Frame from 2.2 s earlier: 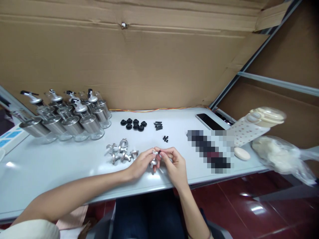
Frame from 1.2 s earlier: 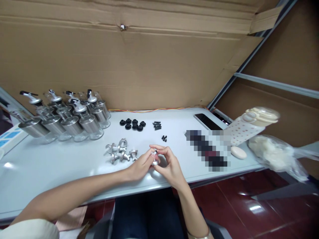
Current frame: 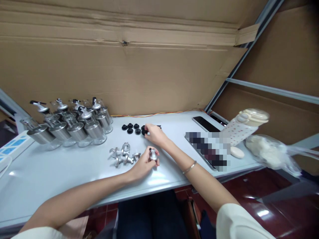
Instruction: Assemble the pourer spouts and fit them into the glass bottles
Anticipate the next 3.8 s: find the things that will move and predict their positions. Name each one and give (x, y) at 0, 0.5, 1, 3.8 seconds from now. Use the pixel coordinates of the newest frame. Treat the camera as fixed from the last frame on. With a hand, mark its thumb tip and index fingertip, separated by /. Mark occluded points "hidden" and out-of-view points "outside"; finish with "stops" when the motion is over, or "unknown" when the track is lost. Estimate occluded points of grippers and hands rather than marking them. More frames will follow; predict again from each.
black rubber stopper: (145, 132) (179, 160) (170, 166) (162, 155)
left hand: (156, 163)/(157, 155) (164, 164)/(158, 158) stops
right hand: (148, 133)/(144, 131) (181, 159)/(180, 157) (175, 164)/(170, 161) (155, 207)/(153, 210)

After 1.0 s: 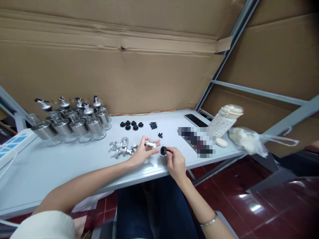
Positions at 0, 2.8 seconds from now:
black rubber stopper: (163, 151) (157, 143)
right hand: (168, 151)/(164, 149) (152, 186)/(150, 189)

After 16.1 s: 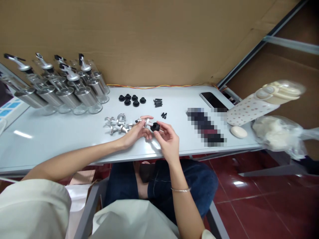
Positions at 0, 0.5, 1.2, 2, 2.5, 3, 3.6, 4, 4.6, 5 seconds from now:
silver pourer spout with black tip: (147, 123) (147, 124) (148, 127) (149, 128) (151, 130) (151, 133) (154, 131) (154, 132) (151, 129) (155, 134)
black rubber stopper: (156, 127) (154, 128) (157, 130) (158, 131) (158, 133) (158, 134) (154, 126) (153, 125) (154, 123) (155, 132)
left hand: (147, 119)/(152, 120) (150, 121)/(156, 123) (149, 127)/(159, 123) (152, 128)/(157, 138) (154, 132)/(157, 136) (154, 134)/(159, 127) (155, 136)/(156, 127) (152, 130)/(151, 126) (150, 127)/(149, 127) (153, 133)/(154, 123)
right hand: (155, 132)/(157, 123) (155, 132)/(158, 127) (156, 135)/(161, 133) (156, 135)/(160, 130) (155, 136)/(158, 130) (154, 136)/(155, 132) (155, 131)/(157, 129) (157, 133)/(158, 130) (150, 137)/(158, 123) (154, 134)/(158, 123)

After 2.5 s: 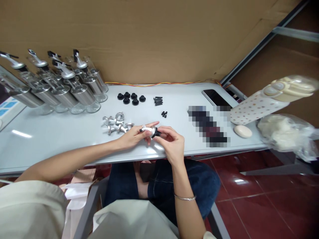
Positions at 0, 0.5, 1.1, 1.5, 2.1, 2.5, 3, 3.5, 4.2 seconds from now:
silver pourer spout with black tip: (150, 130) (150, 134) (153, 131) (154, 133) (150, 129) (154, 135) (157, 137) (151, 136) (152, 136)
black rubber stopper: (158, 133) (157, 134) (153, 126) (152, 125) (153, 123) (154, 132) (155, 134) (150, 131) (151, 131)
left hand: (153, 132)/(157, 136) (153, 135)/(159, 127) (154, 137)/(156, 127) (150, 130)/(150, 126) (149, 127)/(148, 126) (152, 133)/(153, 123) (153, 136)/(154, 130) (154, 136)/(147, 130) (151, 134)/(156, 128)
right hand: (154, 137)/(157, 131) (153, 137)/(154, 132) (154, 131)/(156, 129) (156, 133)/(157, 130) (149, 138)/(157, 122) (153, 134)/(157, 122) (161, 129)/(162, 129) (152, 133)/(153, 128) (153, 134)/(153, 129)

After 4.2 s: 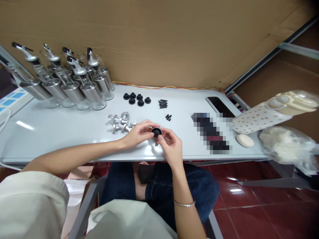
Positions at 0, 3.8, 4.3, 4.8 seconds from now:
brown leather handbag: hidden (219, 204) (204, 208) (186, 213)
left hand: (156, 135)/(161, 129) (163, 107)/(162, 102) (161, 111)/(159, 105) (159, 111)/(157, 106)
right hand: (158, 135)/(158, 130) (213, 188)/(212, 191) unknown

